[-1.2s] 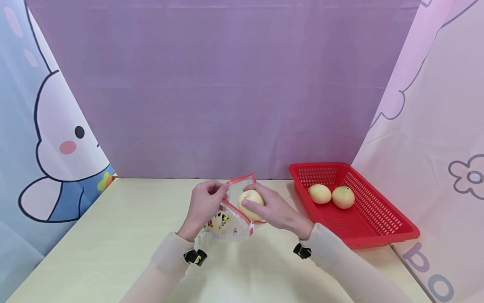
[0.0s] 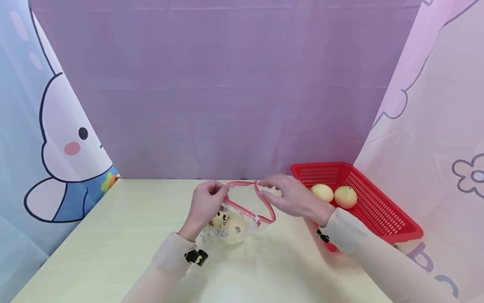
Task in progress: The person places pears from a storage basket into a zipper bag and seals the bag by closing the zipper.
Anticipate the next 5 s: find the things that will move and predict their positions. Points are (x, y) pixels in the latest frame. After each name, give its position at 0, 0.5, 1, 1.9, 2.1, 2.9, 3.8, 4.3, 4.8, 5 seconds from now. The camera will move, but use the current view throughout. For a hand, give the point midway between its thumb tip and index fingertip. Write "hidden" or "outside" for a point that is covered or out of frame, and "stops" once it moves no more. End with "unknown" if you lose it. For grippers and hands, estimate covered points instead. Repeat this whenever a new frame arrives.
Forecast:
right hand: (258, 192) (265, 187) (277, 182) (296, 175) (301, 174) (309, 179) (311, 192) stops

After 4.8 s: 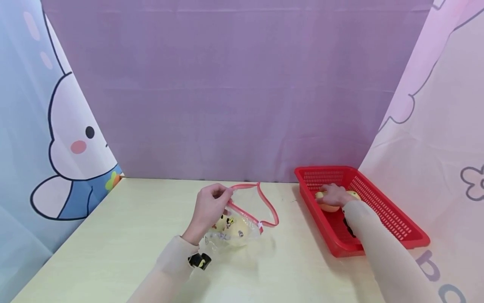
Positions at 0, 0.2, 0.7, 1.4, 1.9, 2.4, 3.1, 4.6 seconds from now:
pale yellow pear: (328, 201) (329, 202) (330, 204) (332, 208) (331, 204) (329, 196) (328, 190) (305, 190)
right hand: (317, 198) (317, 197) (316, 201) (320, 205) (319, 200) (317, 194) (318, 188) (294, 185)

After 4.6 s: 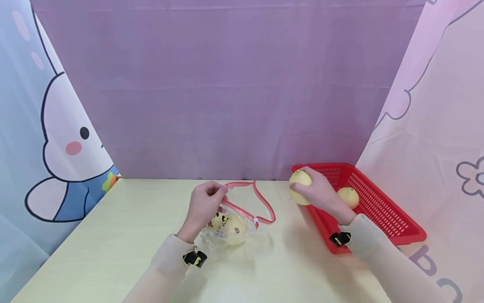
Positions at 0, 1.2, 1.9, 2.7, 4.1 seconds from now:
pale yellow pear: (302, 188) (268, 198) (253, 203) (246, 235) (246, 235)
right hand: (292, 183) (259, 193) (243, 200) (249, 198) (286, 186)

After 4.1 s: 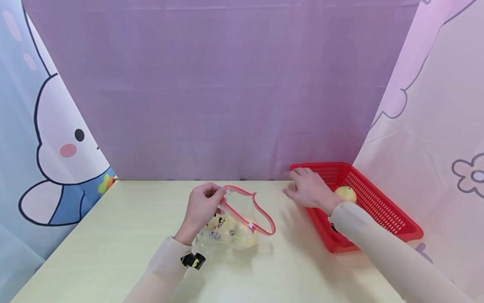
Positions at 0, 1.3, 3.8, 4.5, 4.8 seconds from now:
pale yellow pear: (346, 197) (346, 197) (338, 204) (332, 195) (332, 190)
right hand: (284, 186) (318, 179) (325, 200) (322, 191) (323, 187)

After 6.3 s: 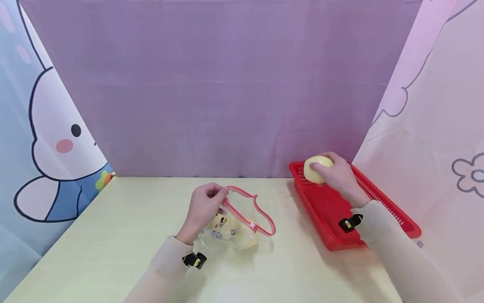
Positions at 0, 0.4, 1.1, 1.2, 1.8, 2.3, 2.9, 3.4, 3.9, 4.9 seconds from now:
clear cartoon zipper bag with red seal: (236, 221) (236, 220) (236, 221) (236, 221) (236, 221) (235, 222) (232, 222) (233, 222) (231, 222) (226, 218)
pale yellow pear: (318, 170) (313, 168) (291, 181) (288, 182) (271, 195) (259, 202) (235, 207) (235, 207) (235, 207) hidden
left hand: (227, 192) (227, 193) (227, 193) (227, 192) (228, 192) (228, 192) (225, 191) (226, 190) (227, 191) (216, 181)
right hand: (313, 162) (307, 159) (285, 173) (282, 175) (264, 188) (252, 196) (245, 198) (251, 215) (245, 232) (258, 191)

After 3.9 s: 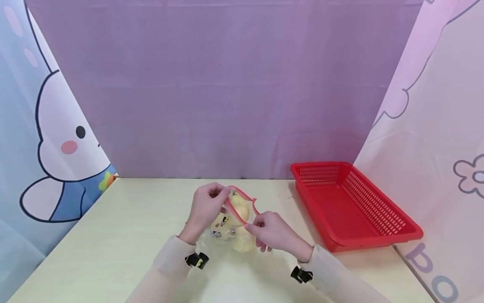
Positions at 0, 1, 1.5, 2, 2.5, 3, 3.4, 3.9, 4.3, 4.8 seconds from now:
clear cartoon zipper bag with red seal: (234, 222) (228, 218) (239, 215) (241, 215) (246, 212) (248, 207) (248, 205) (246, 210) stops
left hand: (229, 192) (219, 181) (220, 184) (213, 169) (221, 169) (209, 168) (201, 165) (201, 171) (199, 172) (206, 161)
right hand: (247, 233) (260, 192) (264, 173) (265, 172) (272, 173) (285, 168) (294, 167) (291, 175) (289, 183) (287, 183)

